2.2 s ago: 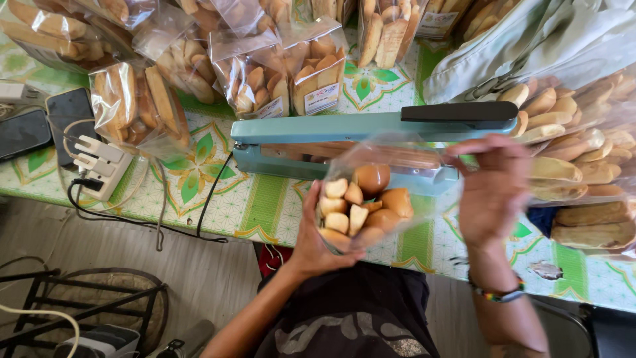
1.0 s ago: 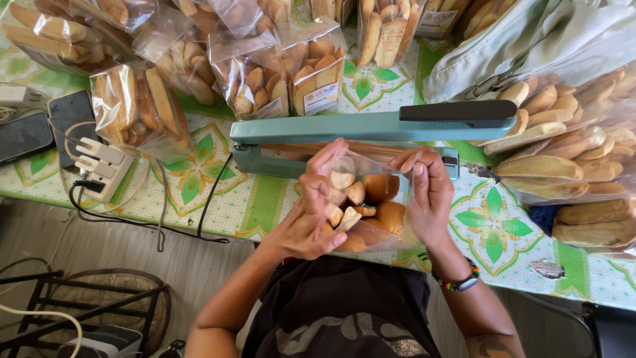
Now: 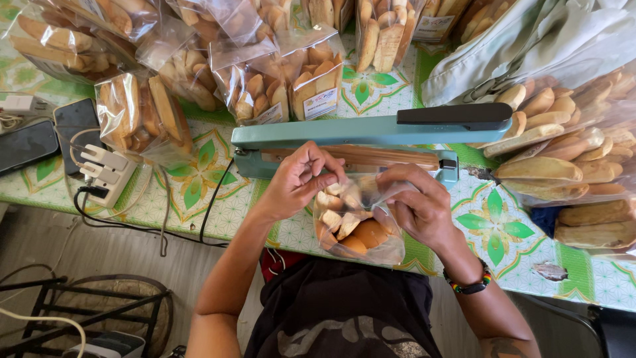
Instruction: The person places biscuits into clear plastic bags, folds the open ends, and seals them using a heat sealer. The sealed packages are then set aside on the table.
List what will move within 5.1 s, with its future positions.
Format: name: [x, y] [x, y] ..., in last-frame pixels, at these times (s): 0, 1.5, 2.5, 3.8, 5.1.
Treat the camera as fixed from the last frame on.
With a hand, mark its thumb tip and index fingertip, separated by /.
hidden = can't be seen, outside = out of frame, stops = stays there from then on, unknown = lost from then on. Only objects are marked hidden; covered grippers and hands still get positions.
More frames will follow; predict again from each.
clear bag of biscuits: [358, 217] [355, 213] [347, 238] [352, 214] [350, 213]
left hand: [331, 176]/[311, 174] [338, 196]/[340, 194] [331, 256]/[356, 243] [331, 198]/[344, 198] [343, 207]/[311, 202]
right hand: [395, 192]/[390, 196] [376, 216]/[366, 195] [395, 249]/[377, 232] [372, 206]/[371, 199] [375, 205]/[406, 187]

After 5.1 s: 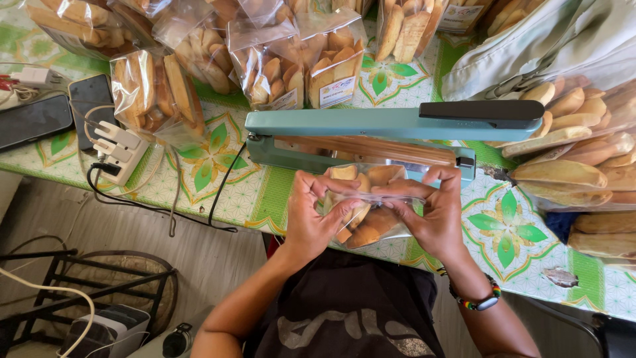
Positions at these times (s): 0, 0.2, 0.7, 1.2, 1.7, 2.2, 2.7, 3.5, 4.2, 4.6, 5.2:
clear bag of biscuits: [364, 207] [363, 208] [363, 210] [384, 235] [398, 202] [394, 201] [390, 205] stops
teal heat sealer with black handle: [380, 137] [380, 137] [380, 137] [380, 137] [380, 137] [380, 137] [385, 131] [364, 140] stops
left hand: [357, 201]/[324, 193] [358, 199]/[329, 188] [356, 205]/[346, 196] [334, 208]/[386, 202] [350, 194]/[389, 194] [349, 190]/[389, 191] [345, 191]/[384, 191] [338, 186]/[378, 186] stops
right hand: [389, 200]/[424, 183] [383, 204]/[411, 174] [376, 219]/[373, 203] [406, 174]/[405, 168] [412, 147]/[408, 138] [412, 146]/[409, 134] [499, 75]/[480, 90] [384, 127]/[382, 129] [382, 126]/[394, 130] [382, 126]/[385, 122] [385, 125]/[390, 121]

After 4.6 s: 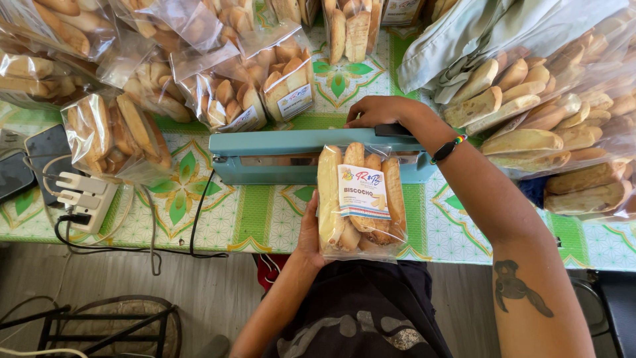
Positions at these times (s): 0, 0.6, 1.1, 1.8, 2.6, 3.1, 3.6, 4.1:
clear bag of biscuits: [361, 201] [362, 201] [364, 200] [364, 201] [362, 200] [359, 202] [350, 241] [332, 218]
left hand: [314, 191]/[351, 186] [315, 192]/[352, 187] [316, 191]/[354, 186] [317, 191]/[354, 184] [316, 190]/[356, 186] [315, 192]/[354, 187] [308, 239]/[340, 196] [325, 214]/[323, 209]
right hand: [346, 130]/[350, 126] [350, 129]/[355, 124] [356, 129]/[360, 124] [359, 128]/[362, 123] [356, 127]/[359, 122] [355, 86]/[354, 75] [359, 195]/[352, 179] [346, 214]/[339, 204]

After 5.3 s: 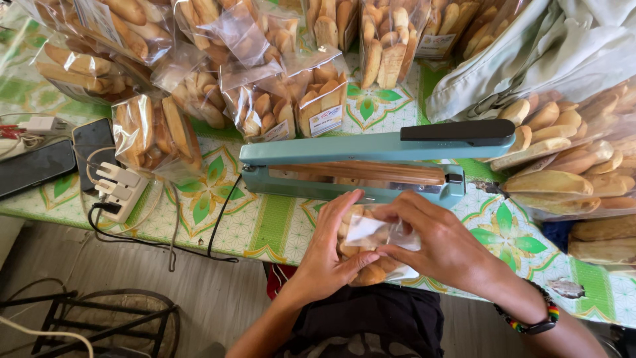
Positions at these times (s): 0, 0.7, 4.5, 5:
clear bag of biscuits: [376, 244] [371, 246] [173, 150] [163, 107]
clear bag of biscuits: [390, 47] [390, 47] [390, 47] [444, 52]
left hand: [379, 254]/[356, 192] [373, 252]/[360, 195] [224, 174]/[131, 160] [207, 131]/[123, 126]
right hand: [382, 252]/[379, 210] [381, 247]/[377, 241] [165, 122]/[162, 105] unknown

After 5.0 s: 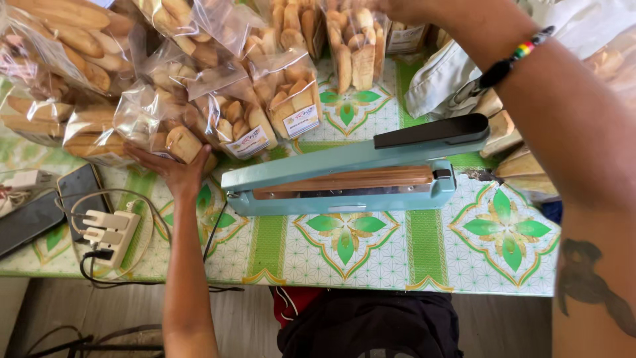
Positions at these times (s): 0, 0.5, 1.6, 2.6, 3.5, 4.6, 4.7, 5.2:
clear bag of biscuits: [164, 127] [194, 122] stops
clear bag of biscuits: [435, 59] [484, 61] [391, 237] [386, 240] [391, 243] [395, 240] [393, 243] [385, 239]
left hand: [208, 148]/[127, 147] [203, 186]/[142, 182] [375, 285]/[344, 205] [368, 268]/[359, 237] [385, 269]/[370, 247] [371, 253]/[373, 251] [371, 245]/[383, 231] [365, 234]/[369, 225]

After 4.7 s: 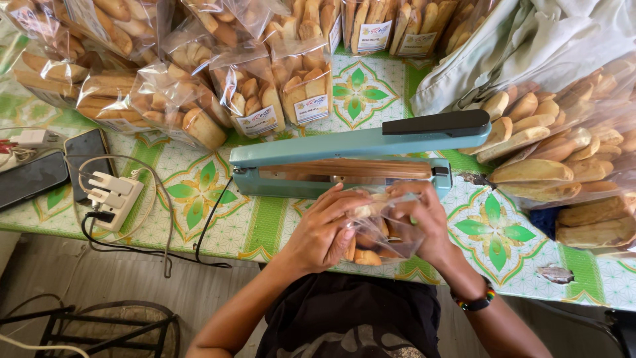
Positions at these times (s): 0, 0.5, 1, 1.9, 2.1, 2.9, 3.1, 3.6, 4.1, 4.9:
clear bag of biscuits: [378, 229] [369, 223] [368, 224] [370, 248] [373, 244] [369, 234] [369, 233] [369, 229] stops
left hand: [353, 226]/[365, 214] [347, 214]/[352, 208] [349, 209]/[362, 205] [344, 262]/[367, 257] [344, 252]/[365, 245] [345, 223]/[351, 222] [345, 223]/[354, 225] [358, 232]/[362, 225] [355, 225]/[359, 223] [356, 221]/[324, 215]
right hand: [390, 217]/[398, 212] [393, 244]/[390, 223] [393, 227]/[384, 233] [423, 285]/[395, 248] [419, 256]/[394, 233] [386, 237]/[382, 223] [385, 231]/[386, 224] [380, 232]/[380, 222] [378, 229]/[375, 216] [392, 222]/[417, 206]

